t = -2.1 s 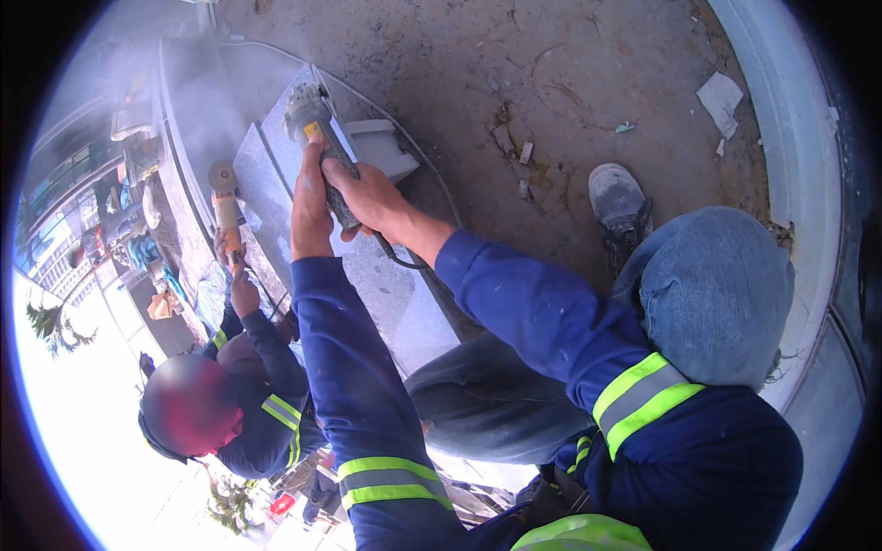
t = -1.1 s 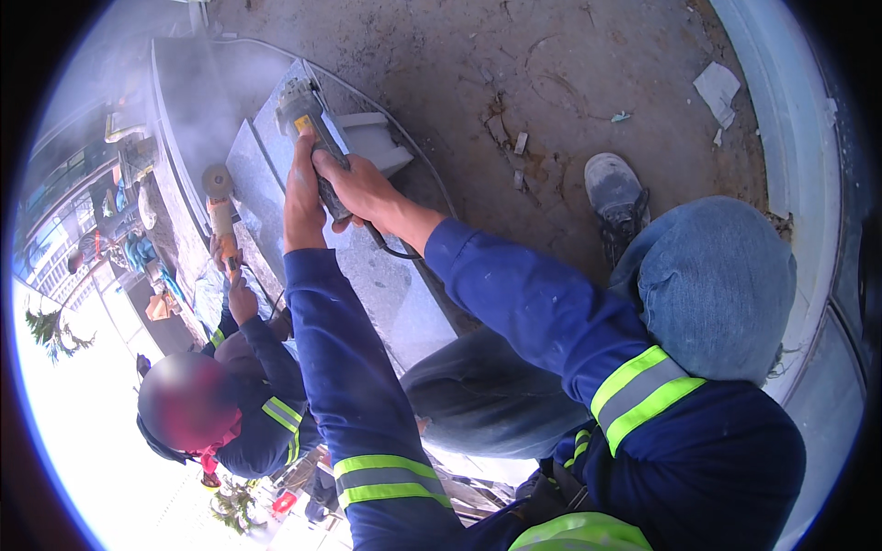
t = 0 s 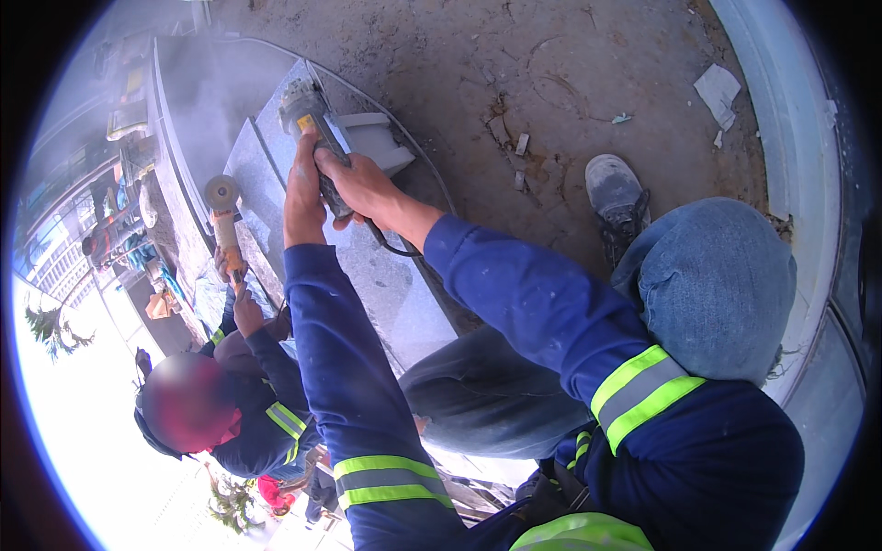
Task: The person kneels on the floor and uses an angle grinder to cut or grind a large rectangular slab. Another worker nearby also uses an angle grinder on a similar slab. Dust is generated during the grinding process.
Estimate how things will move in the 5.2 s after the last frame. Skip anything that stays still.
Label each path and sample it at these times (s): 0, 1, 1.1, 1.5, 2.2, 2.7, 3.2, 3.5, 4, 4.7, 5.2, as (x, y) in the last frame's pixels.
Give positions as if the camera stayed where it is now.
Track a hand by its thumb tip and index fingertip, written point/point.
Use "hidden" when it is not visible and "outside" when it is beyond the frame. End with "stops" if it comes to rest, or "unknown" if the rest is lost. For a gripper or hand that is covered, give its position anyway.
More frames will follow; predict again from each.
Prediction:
gray angle grinder with yellow label: (314, 138) (317, 143) (319, 146) (317, 142) (319, 145) (320, 146) (319, 143) (321, 149) (320, 146) (323, 151) (325, 156)
left hand: (307, 127)/(334, 137) (310, 134)/(336, 142) (310, 138)/(337, 145) (309, 132)/(337, 143) (311, 136)/(338, 145) (312, 138)/(338, 146) (311, 136)/(337, 147) (312, 140)/(339, 150) (312, 138)/(339, 150) (313, 144)/(339, 153) (313, 147)/(343, 156)
right hand: (318, 154)/(334, 182) (322, 161)/(335, 190) (324, 164)/(335, 194) (322, 157)/(330, 189) (324, 160)/(331, 194) (325, 164)/(334, 198) (323, 160)/(334, 190) (327, 166)/(335, 199) (325, 162)/(333, 196) (330, 169)/(336, 201) (330, 174)/(337, 205)

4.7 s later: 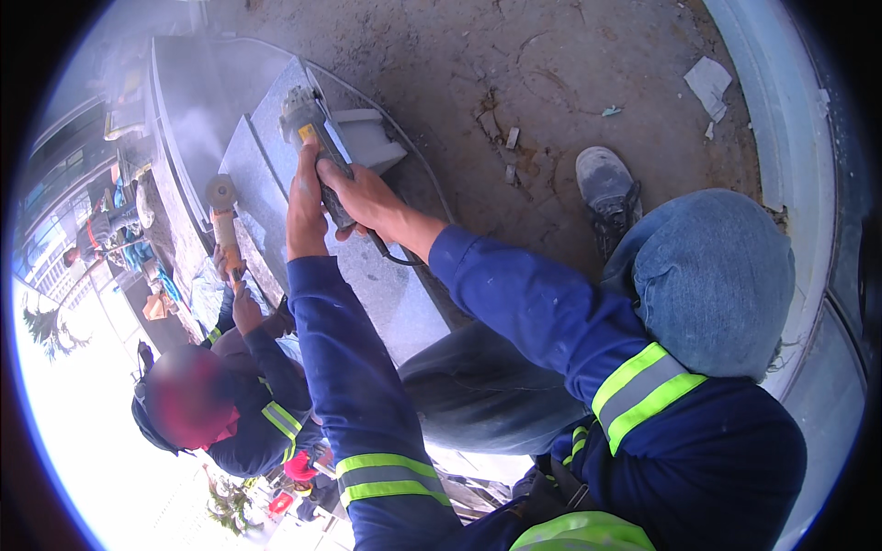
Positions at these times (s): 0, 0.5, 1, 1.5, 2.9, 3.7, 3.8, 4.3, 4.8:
gray angle grinder with yellow label: (316, 146) (318, 150) (316, 147) (320, 153) (320, 154) (319, 154) (321, 156) (321, 155) (323, 162)
left hand: (306, 139)/(333, 148) (307, 142)/(336, 151) (307, 141)/(336, 152) (310, 147)/(337, 155) (310, 148)/(338, 157) (311, 148)/(339, 158) (312, 150)/(341, 160) (313, 148)/(340, 160) (314, 157)/(344, 165)
right hand: (322, 162)/(329, 195) (322, 167)/(330, 198) (321, 164)/(328, 194) (325, 170)/(331, 199) (326, 170)/(330, 200) (326, 171)/(332, 203) (328, 173)/(335, 205) (327, 173)/(333, 200) (331, 182)/(337, 208)

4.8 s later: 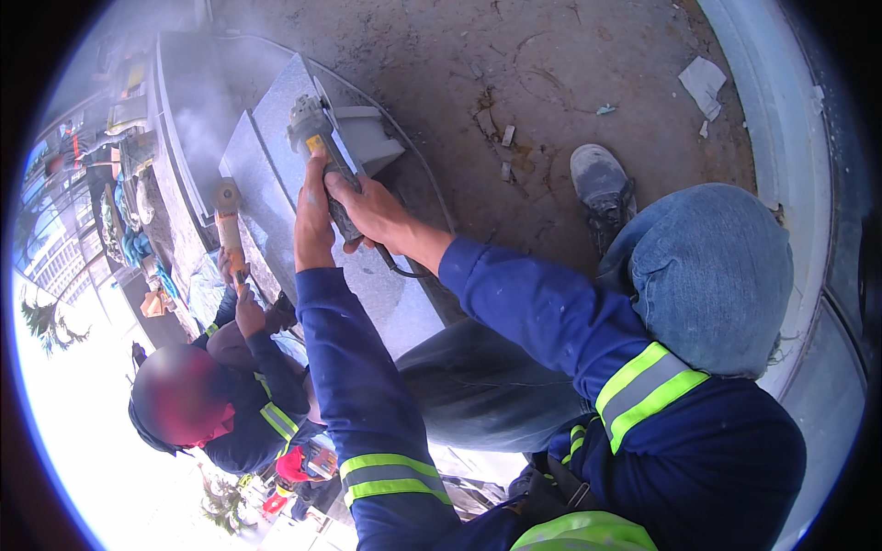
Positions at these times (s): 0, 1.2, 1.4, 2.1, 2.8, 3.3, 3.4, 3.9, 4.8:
gray angle grinder with yellow label: (322, 156) (321, 158) (323, 162) (323, 156) (323, 156) (328, 165) (328, 167) (340, 142) (310, 222)
left hand: (313, 150)/(343, 160) (315, 150)/(340, 161) (316, 152)/(342, 162) (315, 149)/(341, 159) (317, 149)/(344, 160) (319, 161)/(347, 172) (319, 161)/(347, 172) (332, 151)/(337, 159) (232, 216)/(264, 169)
right hand: (329, 174)/(334, 201) (327, 175)/(336, 203) (330, 178)/(337, 206) (329, 174)/(336, 204) (329, 176)/(334, 200) (335, 185)/(340, 212) (335, 185)/(340, 212) (350, 182)/(353, 187) (346, 293)/(359, 254)

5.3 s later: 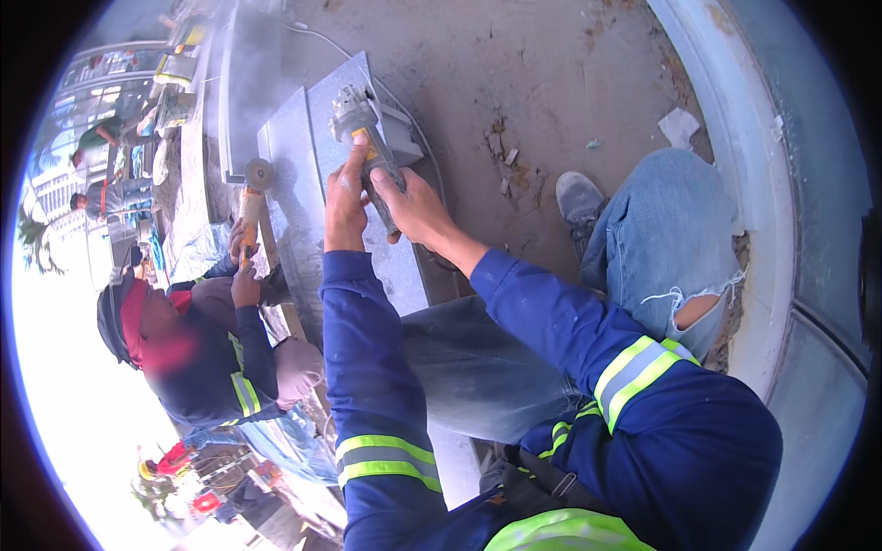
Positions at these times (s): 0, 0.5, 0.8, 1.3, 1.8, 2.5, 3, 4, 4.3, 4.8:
gray angle grinder with yellow label: (367, 149) (358, 126) (359, 124) (358, 128) (360, 130) (360, 133) stops
left hand: (353, 135)/(373, 155) (355, 123)/(370, 134) (353, 120)/(368, 131) (351, 121)/(367, 137) (352, 122)/(370, 138) (356, 127)/(372, 144) stops
right hand: (372, 173)/(381, 188) (363, 138)/(365, 164) (364, 137)/(360, 163) (363, 137)/(364, 161) (363, 139)/(358, 163) (366, 139)/(366, 157) (365, 140)/(362, 164) stops

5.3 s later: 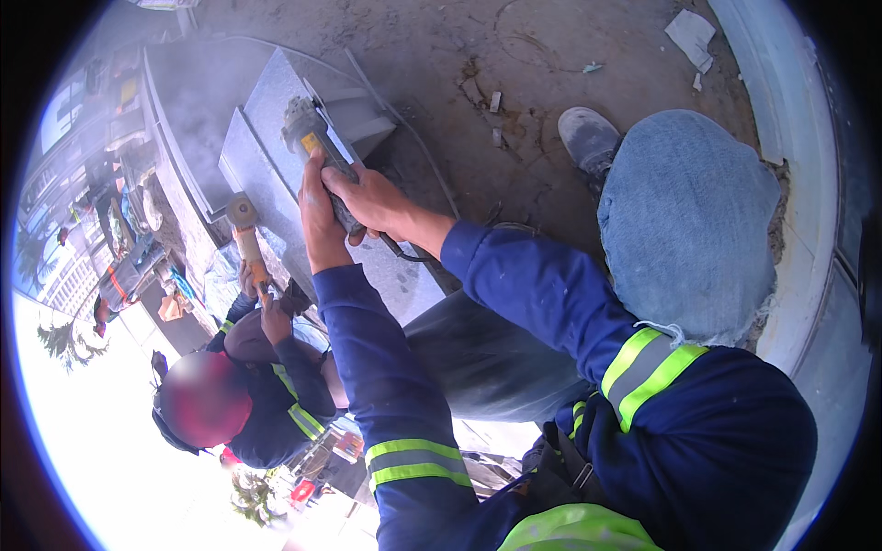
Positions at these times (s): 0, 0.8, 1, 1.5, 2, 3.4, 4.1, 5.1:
gray angle grinder with yellow label: (320, 154) (320, 154) (317, 152) (322, 162) (320, 155) (324, 160) (327, 166) (332, 174)
left hand: (314, 153)/(339, 155) (314, 152)/(339, 156) (312, 147)/(337, 152) (318, 158)/(343, 161) (316, 151)/(340, 155) (320, 155)/(341, 157) (322, 160)/(349, 166) (327, 167)/(355, 174)
right hand: (327, 170)/(336, 191) (326, 168)/(335, 188) (323, 164)/(334, 188) (330, 178)/(339, 195) (327, 168)/(337, 186) (333, 174)/(342, 197) (334, 181)/(342, 202) (341, 191)/(348, 207)

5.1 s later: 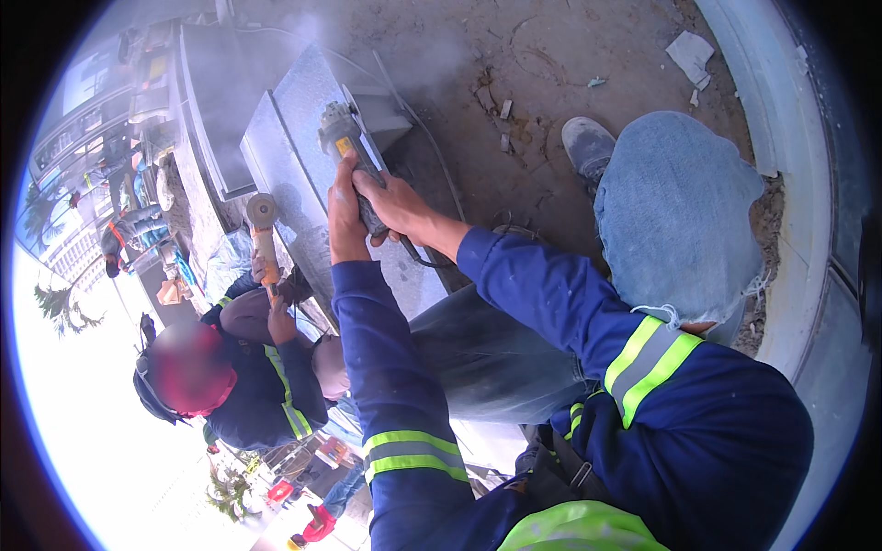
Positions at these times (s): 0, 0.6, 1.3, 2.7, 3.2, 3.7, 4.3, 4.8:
right hand: (357, 172)/(362, 192) (352, 162)/(358, 187) (355, 170)/(361, 193) (354, 168)/(362, 192) (360, 181)/(369, 201) (357, 173)/(362, 197) (362, 186)/(370, 209) (362, 181)/(368, 205)

